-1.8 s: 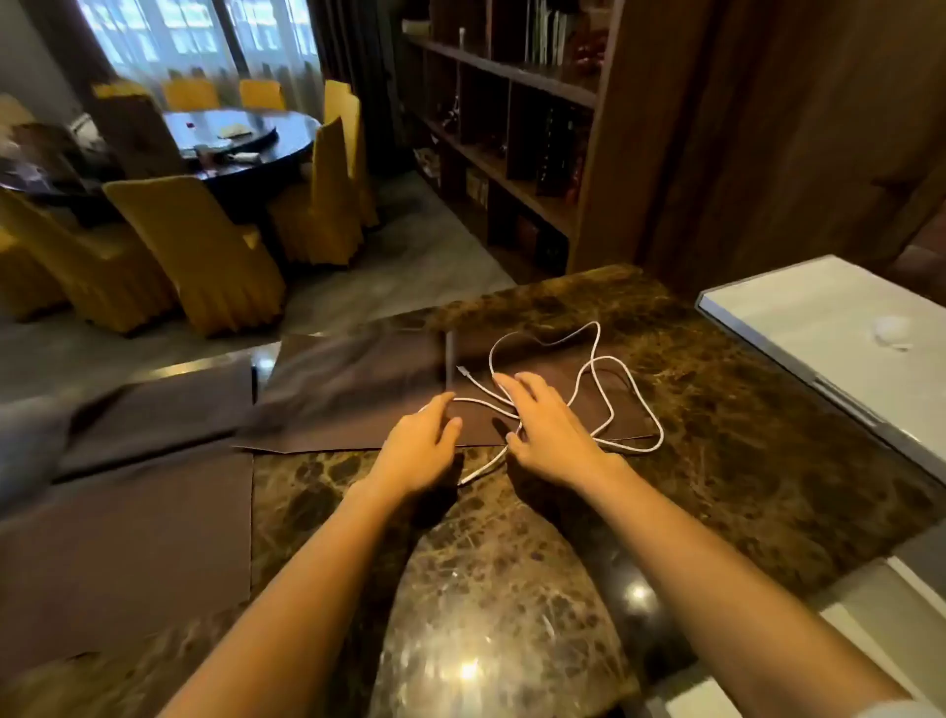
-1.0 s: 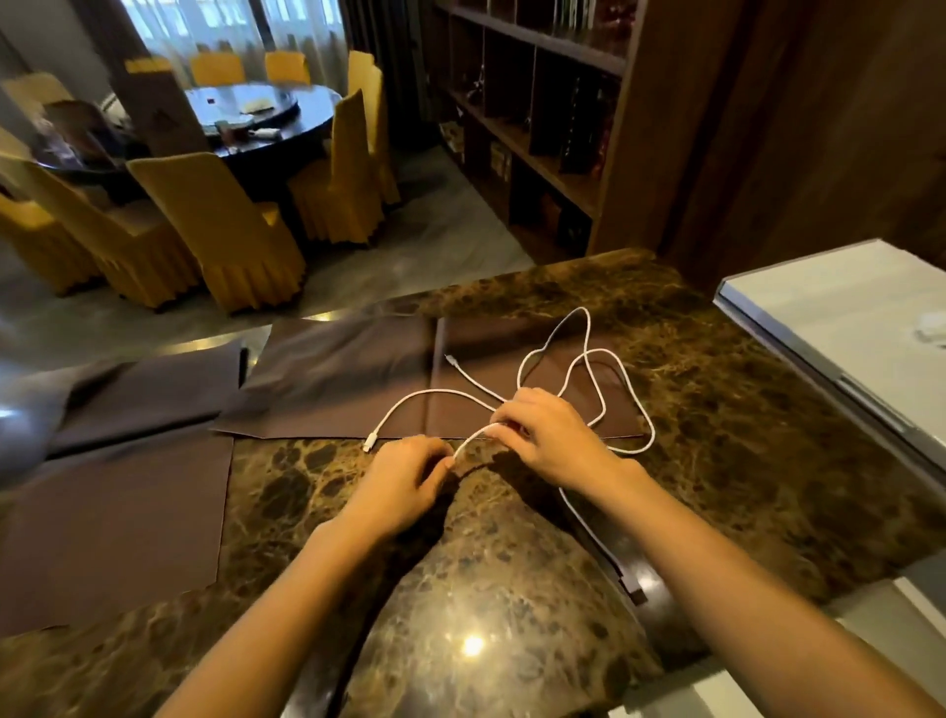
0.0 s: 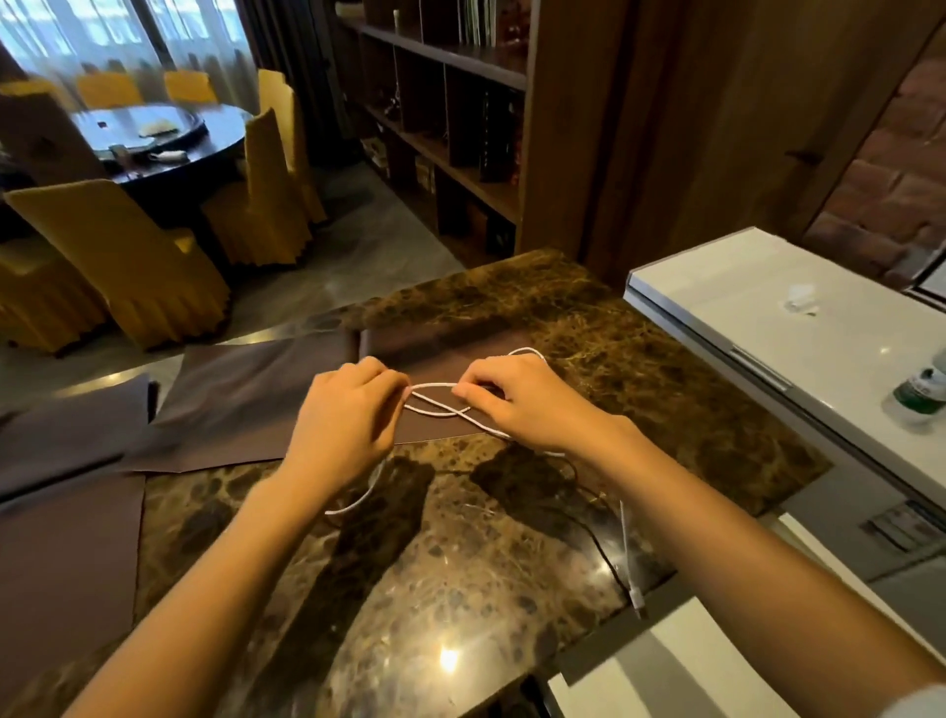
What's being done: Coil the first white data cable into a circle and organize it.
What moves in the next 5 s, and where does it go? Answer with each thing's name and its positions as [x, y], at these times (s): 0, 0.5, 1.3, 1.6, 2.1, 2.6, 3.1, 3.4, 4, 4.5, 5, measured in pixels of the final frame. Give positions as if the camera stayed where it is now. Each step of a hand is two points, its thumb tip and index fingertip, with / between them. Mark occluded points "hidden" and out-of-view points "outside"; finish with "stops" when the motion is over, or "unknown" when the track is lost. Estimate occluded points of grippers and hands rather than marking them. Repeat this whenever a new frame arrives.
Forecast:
white USB data cable: [451, 388] [416, 354] [389, 365] [375, 368] [416, 375] [453, 369] [383, 462] [366, 467] [333, 427] [316, 457] [408, 419]
left hand: [401, 402]/[403, 388] [385, 375]/[391, 335] [338, 385]/[357, 354] [349, 391]/[365, 362] [393, 387]/[399, 372] [429, 391]/[444, 360] [466, 372]/[478, 346] [429, 366]/[442, 348] [477, 400]/[496, 376] [497, 394]/[510, 374] [528, 435]/[550, 448]
right hand: [456, 387]/[455, 393] [420, 349]/[420, 361] [396, 364]/[402, 393] [375, 364]/[379, 386] [454, 379]/[452, 401] [508, 379]/[501, 408] [488, 367]/[483, 391] [499, 376]/[496, 402] [504, 378]/[499, 408] [518, 423]/[496, 422] [555, 372]/[534, 380]

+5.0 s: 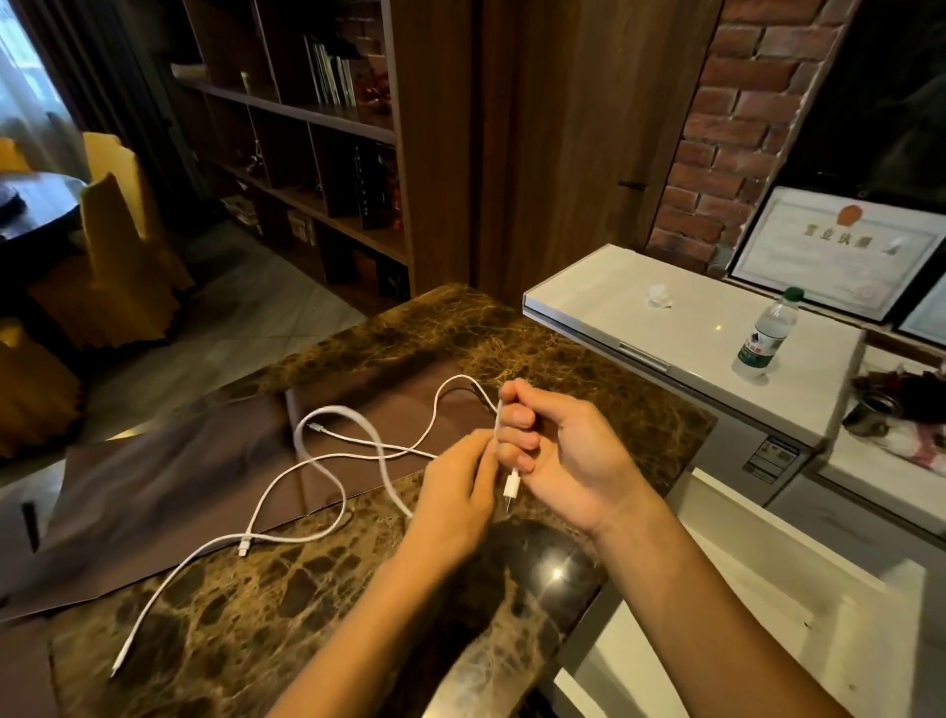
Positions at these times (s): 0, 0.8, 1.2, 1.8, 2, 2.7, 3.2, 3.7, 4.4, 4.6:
white USB data cable: [381, 459] [489, 490] [440, 526] [481, 454] [495, 447] [516, 484] [542, 467] [511, 470] [489, 469] [491, 468]
left hand: [497, 446]/[520, 451] [547, 446]/[528, 501] [532, 394]/[507, 455] [514, 381]/[487, 436] [508, 383]/[473, 438] [515, 467]/[549, 491] [557, 489]/[572, 538] [530, 423]/[515, 487] [534, 383]/[491, 439] [525, 379]/[486, 439]
right hand: [514, 383]/[500, 393] [524, 406]/[507, 427] [531, 438]/[500, 475] [512, 460]/[486, 485] [509, 471]/[488, 506] [553, 402]/[531, 426] [563, 358]/[539, 369] [515, 438]/[491, 462] [469, 487]/[456, 521] [469, 478]/[460, 511]

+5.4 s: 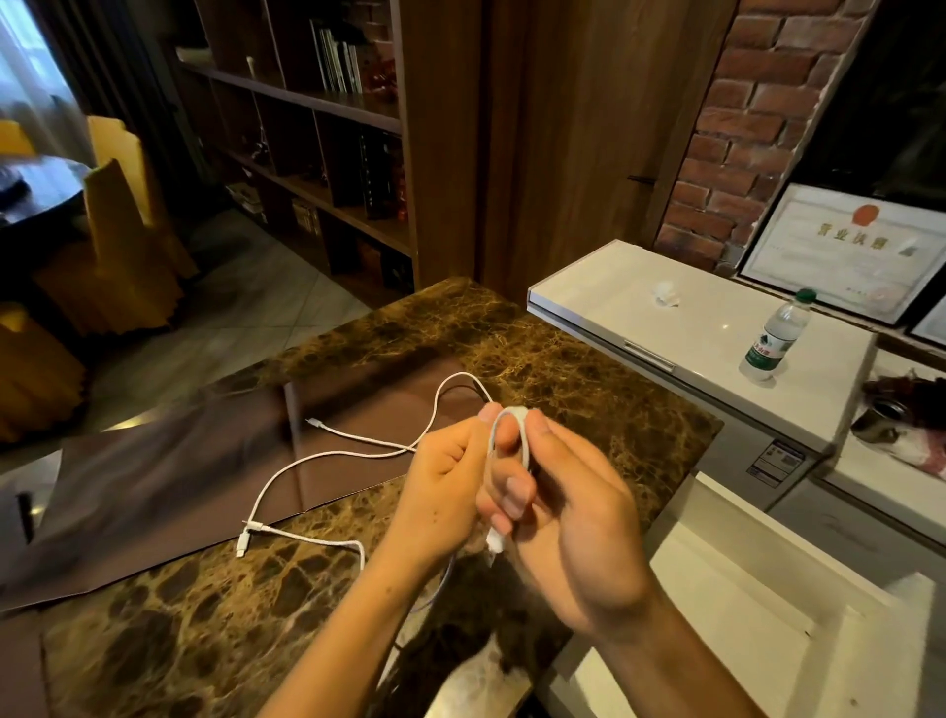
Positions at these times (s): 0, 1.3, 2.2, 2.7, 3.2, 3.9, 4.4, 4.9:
white USB data cable: [506, 452] [484, 469] [490, 437] [530, 409] [547, 380] [500, 405] [466, 441] [499, 421]
left hand: [495, 415]/[512, 478] [515, 374]/[490, 453] [502, 336]/[474, 415] [514, 416]/[552, 469] [546, 468]/[565, 512] [526, 414]/[498, 484] [525, 340]/[487, 421] [500, 362]/[491, 441]
right hand: [527, 416]/[495, 447] [488, 431]/[453, 480] [489, 436]/[456, 474] [562, 362]/[538, 395] [570, 317]/[537, 335] [522, 387]/[457, 410] [465, 438]/[438, 496] [537, 395]/[521, 468]

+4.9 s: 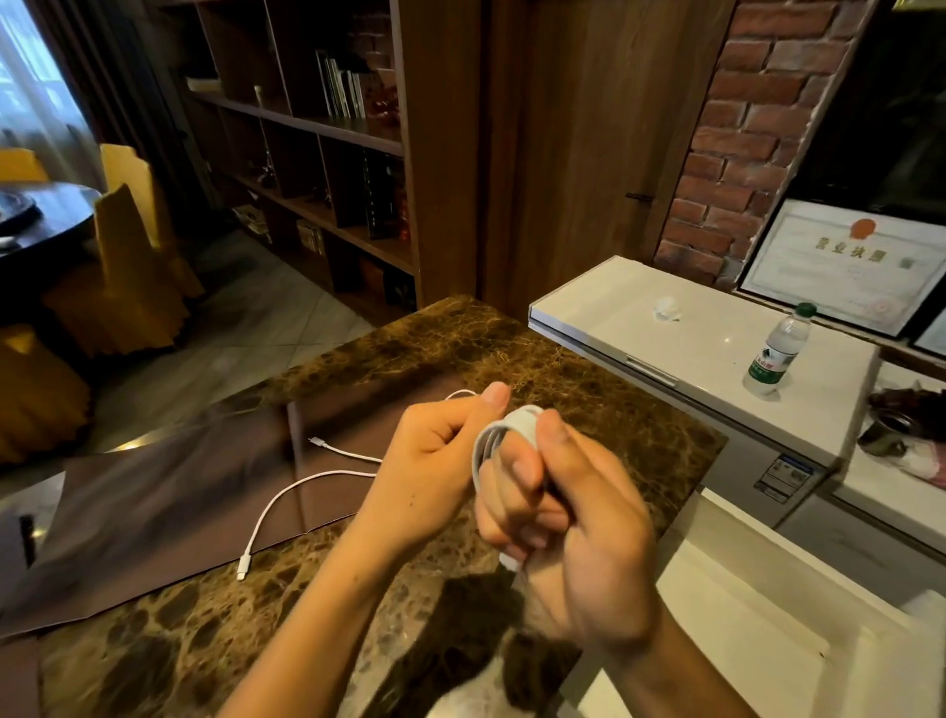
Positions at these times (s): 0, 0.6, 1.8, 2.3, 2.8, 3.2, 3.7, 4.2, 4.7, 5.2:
white USB data cable: [500, 441] [533, 426] [518, 483] [499, 499] [502, 493] [498, 488] [514, 478] [484, 502] [477, 504] [458, 506]
left hand: [500, 382]/[493, 461] [494, 433]/[533, 495] [489, 476]/[522, 518] [459, 472]/[480, 469] [489, 482]/[521, 516] [504, 518]/[517, 513] [478, 536]/[491, 571] [486, 519]/[497, 465] [469, 455]/[484, 508] [448, 453]/[455, 501]
right hand: [537, 416]/[522, 489] [577, 374]/[570, 441] [538, 404]/[543, 466] [511, 427]/[519, 481] [516, 422]/[493, 474] [518, 425]/[518, 482] [542, 409]/[551, 460] [499, 434]/[496, 496] [484, 431]/[470, 494] [486, 462]/[460, 489]

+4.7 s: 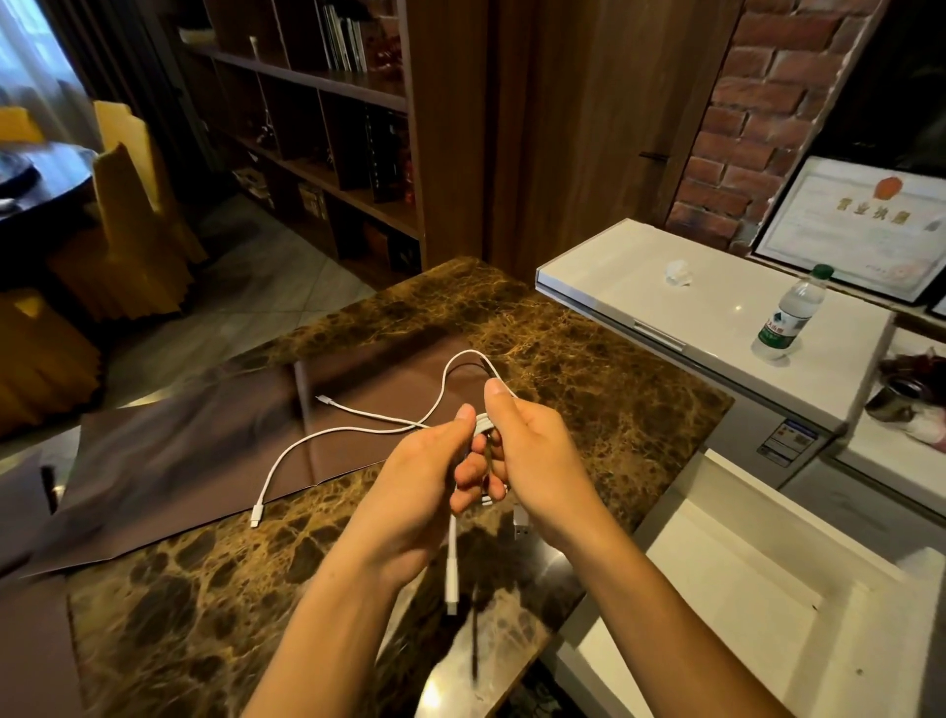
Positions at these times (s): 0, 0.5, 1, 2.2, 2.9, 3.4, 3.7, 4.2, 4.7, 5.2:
white USB data cable: [482, 452] [464, 453] [472, 449] [469, 451] [435, 428] [442, 459] [435, 466] [393, 496] [298, 525] [156, 592]
left hand: [475, 404]/[490, 454] [453, 403]/[461, 448] [453, 409]/[466, 450] [446, 402]/[452, 441] [404, 379]/[408, 417] [411, 404]/[407, 447] [414, 412]/[417, 454] [365, 442]/[369, 484] [263, 510]/[296, 504] [123, 595]/[124, 566]
right hand: [490, 381]/[475, 443] [491, 412]/[466, 438] [486, 460]/[481, 456] [502, 473]/[475, 463] [520, 427]/[498, 399] [489, 475]/[466, 465] [484, 454]/[457, 447] [417, 485]/[400, 479] [317, 503]/[310, 476] [172, 563]/[170, 553]

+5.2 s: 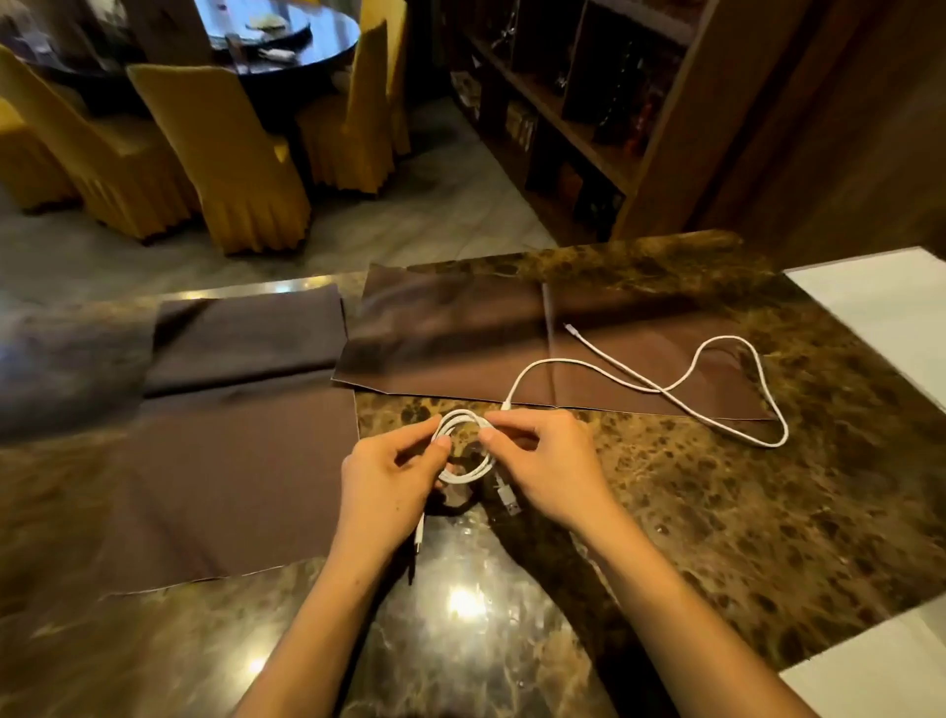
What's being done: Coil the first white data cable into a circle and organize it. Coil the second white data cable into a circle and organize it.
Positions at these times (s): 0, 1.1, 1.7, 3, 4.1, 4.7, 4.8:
white USB data cable: [463, 446] [421, 445] stops
white data cable with small plugs: [665, 391] [665, 391] [665, 391] [684, 382] [788, 418] [839, 432] [830, 430]
left hand: [446, 437]/[447, 413] [403, 424]/[413, 424] [390, 420]/[391, 414] [631, 407]/[638, 360] [790, 425]/[788, 408] [859, 451]/[902, 394] [833, 444]/[860, 411]
right hand: [483, 428]/[476, 418] [440, 422]/[434, 413] [491, 422]/[483, 413] [678, 404]/[662, 398] [851, 429]/[833, 429] [901, 439]/[876, 438] [901, 436]/[870, 439]

